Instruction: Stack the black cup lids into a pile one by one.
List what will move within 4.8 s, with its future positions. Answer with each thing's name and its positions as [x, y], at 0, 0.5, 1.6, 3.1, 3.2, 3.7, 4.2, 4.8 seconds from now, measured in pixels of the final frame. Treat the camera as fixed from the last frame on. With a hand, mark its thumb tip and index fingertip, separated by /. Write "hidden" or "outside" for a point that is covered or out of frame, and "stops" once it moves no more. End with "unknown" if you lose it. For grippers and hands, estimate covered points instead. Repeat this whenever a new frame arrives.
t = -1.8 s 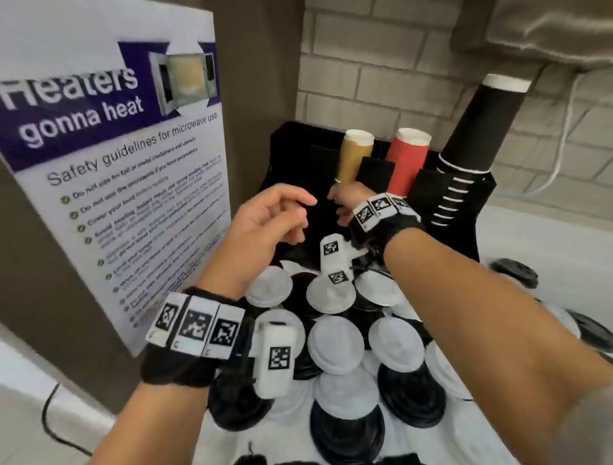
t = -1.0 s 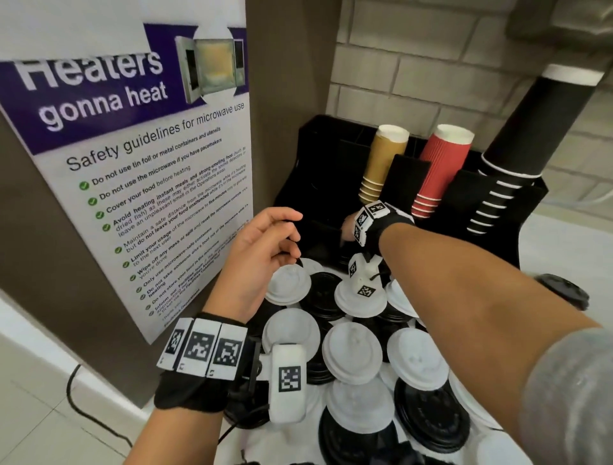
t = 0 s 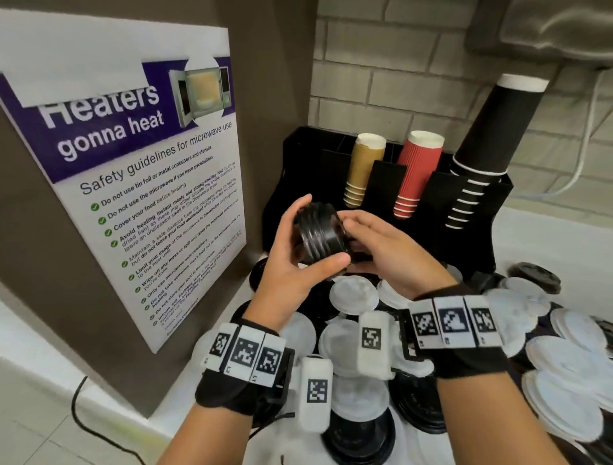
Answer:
stack of black cup lids: [319, 232] [324, 246] [280, 221] [324, 230] [326, 230] [292, 203] [278, 186] [282, 173]
black cup lid: [319, 301] [319, 301] [306, 295] [346, 233] [344, 233] hidden hidden hidden
left hand: [346, 260]/[316, 199] [359, 276]/[325, 210] [312, 237]/[286, 182] [350, 270]/[322, 198] [352, 268]/[323, 197] [318, 214]/[298, 164] [304, 203]/[284, 149] [310, 190]/[285, 132]
right hand: [341, 222]/[326, 217] [327, 264]/[324, 217] [308, 315]/[306, 277] [349, 268]/[339, 202] [346, 269]/[337, 202] [298, 275]/[286, 249] [294, 311]/[276, 262] [241, 419]/[220, 349]

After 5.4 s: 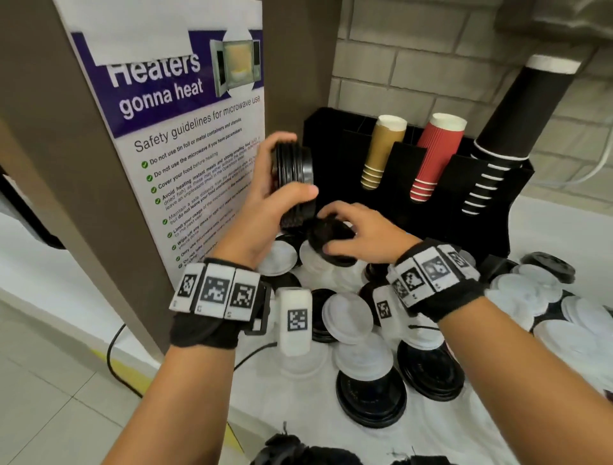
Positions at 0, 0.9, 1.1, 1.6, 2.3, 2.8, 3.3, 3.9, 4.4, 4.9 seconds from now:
stack of black cup lids: [293, 180] [330, 215] [329, 217] [279, 197] [279, 204] [305, 223] [306, 219] [308, 217] [283, 203] [277, 204]
black cup lid: [331, 241] [350, 212] [348, 214] hidden hidden hidden hidden hidden hidden hidden
black cup lid: [320, 314] [320, 314] [320, 314] [320, 314] [319, 317] [341, 211] [330, 212] hidden hidden hidden
left hand: [315, 192]/[302, 141] [351, 219]/[335, 179] [355, 225]/[337, 175] [297, 200]/[282, 154] [293, 202]/[288, 163] [319, 217]/[316, 190] [316, 209]/[311, 182] [318, 197]/[311, 173] [296, 195]/[287, 165] [292, 196]/[283, 167]
right hand: [320, 250]/[315, 220] [343, 237]/[344, 187] [343, 231]/[338, 181] [332, 338]/[323, 284] [326, 339]/[299, 294] [345, 226]/[341, 180] [332, 241]/[319, 185] [328, 234]/[317, 179] [283, 305]/[271, 285] [285, 309]/[291, 280]

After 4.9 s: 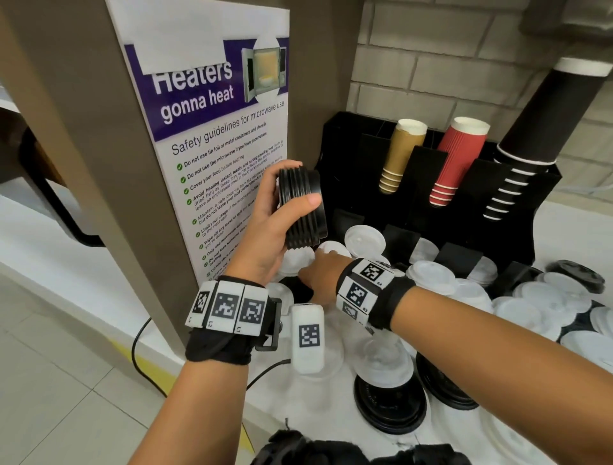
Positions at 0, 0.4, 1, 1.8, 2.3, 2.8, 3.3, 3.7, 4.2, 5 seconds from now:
stack of black cup lids: [301, 206] [303, 206] [305, 210] [333, 219] [308, 188] [302, 185] [301, 185] [305, 185] [343, 210] [375, 236]
black cup lid: [298, 289] [300, 292] [352, 245] [356, 218] hidden hidden hidden hidden hidden hidden
black cup lid: hidden hidden hidden hidden hidden [298, 243] [300, 256] [314, 236] [383, 210] [398, 236]
left hand: [317, 198]/[307, 169] [318, 200]/[306, 169] [321, 203]/[306, 174] [345, 206]/[336, 188] [322, 175]/[307, 158] [314, 171]/[300, 155] [313, 172]/[300, 155] [317, 173]/[304, 153] [360, 204]/[346, 178] [394, 234]/[380, 198]
right hand: [303, 311]/[309, 281] [295, 310]/[291, 278] [339, 241]/[331, 222] [353, 232]/[345, 185] [291, 269]/[291, 248] [302, 256]/[300, 238] [290, 268]/[291, 241] [297, 228]/[299, 208] [391, 200]/[382, 179] [400, 251]/[398, 201]

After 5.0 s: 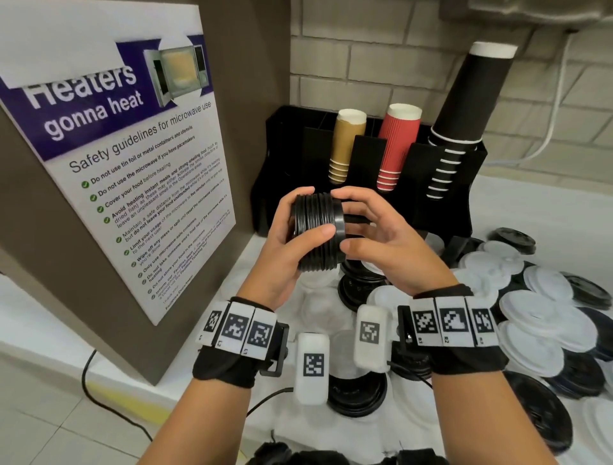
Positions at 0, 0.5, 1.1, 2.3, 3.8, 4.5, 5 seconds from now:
stack of black cup lids: [315, 231] [308, 227] [288, 236] [302, 240] [294, 238] [293, 236] [299, 237]
black cup lid: [360, 271] [360, 271] [356, 267] [325, 236] hidden hidden hidden
black cup lid: [358, 292] [358, 292] [358, 292] [358, 292] [340, 234] [344, 225] [321, 228]
left hand: [330, 228]/[318, 192] [313, 213]/[320, 205] [283, 218]/[298, 217] [305, 228]/[306, 217] [297, 227]/[295, 215] [299, 220]/[307, 215] [302, 225]/[304, 214]
right hand: [339, 243]/[333, 194] [336, 204]/[329, 202] [367, 286]/[340, 260] [326, 254]/[315, 203] [334, 244]/[347, 209] [343, 238]/[342, 200] [323, 248]/[313, 195]

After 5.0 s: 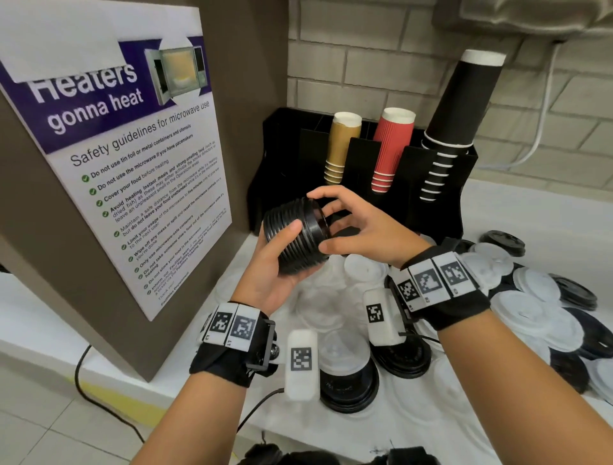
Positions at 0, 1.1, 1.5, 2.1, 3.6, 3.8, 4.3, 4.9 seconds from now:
stack of black cup lids: [294, 235] [266, 223] [271, 225] [288, 228] [316, 239] [321, 240] [333, 238] [345, 236]
black cup lid: [349, 385] [349, 385] [343, 385] [345, 232] hidden hidden hidden hidden
black cup lid: [402, 353] [402, 353] [402, 353] [402, 353] [394, 345] [389, 318] [380, 230] [365, 223]
white cup lid: [343, 352] [327, 262] [316, 267] hidden hidden hidden hidden hidden
left hand: [298, 223]/[300, 213] [240, 210]/[273, 201] [252, 211]/[282, 204] [269, 214]/[299, 209] [290, 226]/[326, 221] [295, 227]/[332, 222] [322, 224]/[350, 222] [334, 218]/[354, 218]
right hand: [318, 246]/[309, 194] [323, 308]/[324, 254] [366, 402]/[312, 368] [347, 249]/[344, 203] [405, 368]/[372, 321] [392, 340]/[370, 291] [369, 250]/[382, 197] [361, 243]/[348, 192]

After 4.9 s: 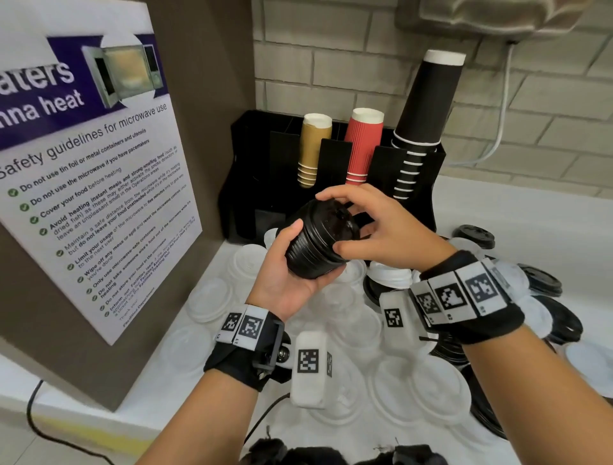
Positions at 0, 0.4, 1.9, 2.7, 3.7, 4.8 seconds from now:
stack of black cup lids: [319, 240] [312, 235] [290, 230] [322, 249] [342, 252] [336, 244]
black cup lid: [377, 290] [377, 290] [386, 288] [361, 237] hidden hidden
black cup lid: hidden hidden hidden hidden [456, 338] [440, 330]
left hand: [306, 222]/[328, 220] [294, 219]/[321, 217] [268, 217]/[300, 215] [310, 233]/[334, 232] [316, 240]/[351, 238] [314, 227]/[348, 229]
right hand: [335, 246]/[319, 194] [333, 221]/[331, 183] [383, 304]/[368, 260] [352, 257]/[365, 214] [419, 274]/[405, 256] [437, 343]/[413, 292]

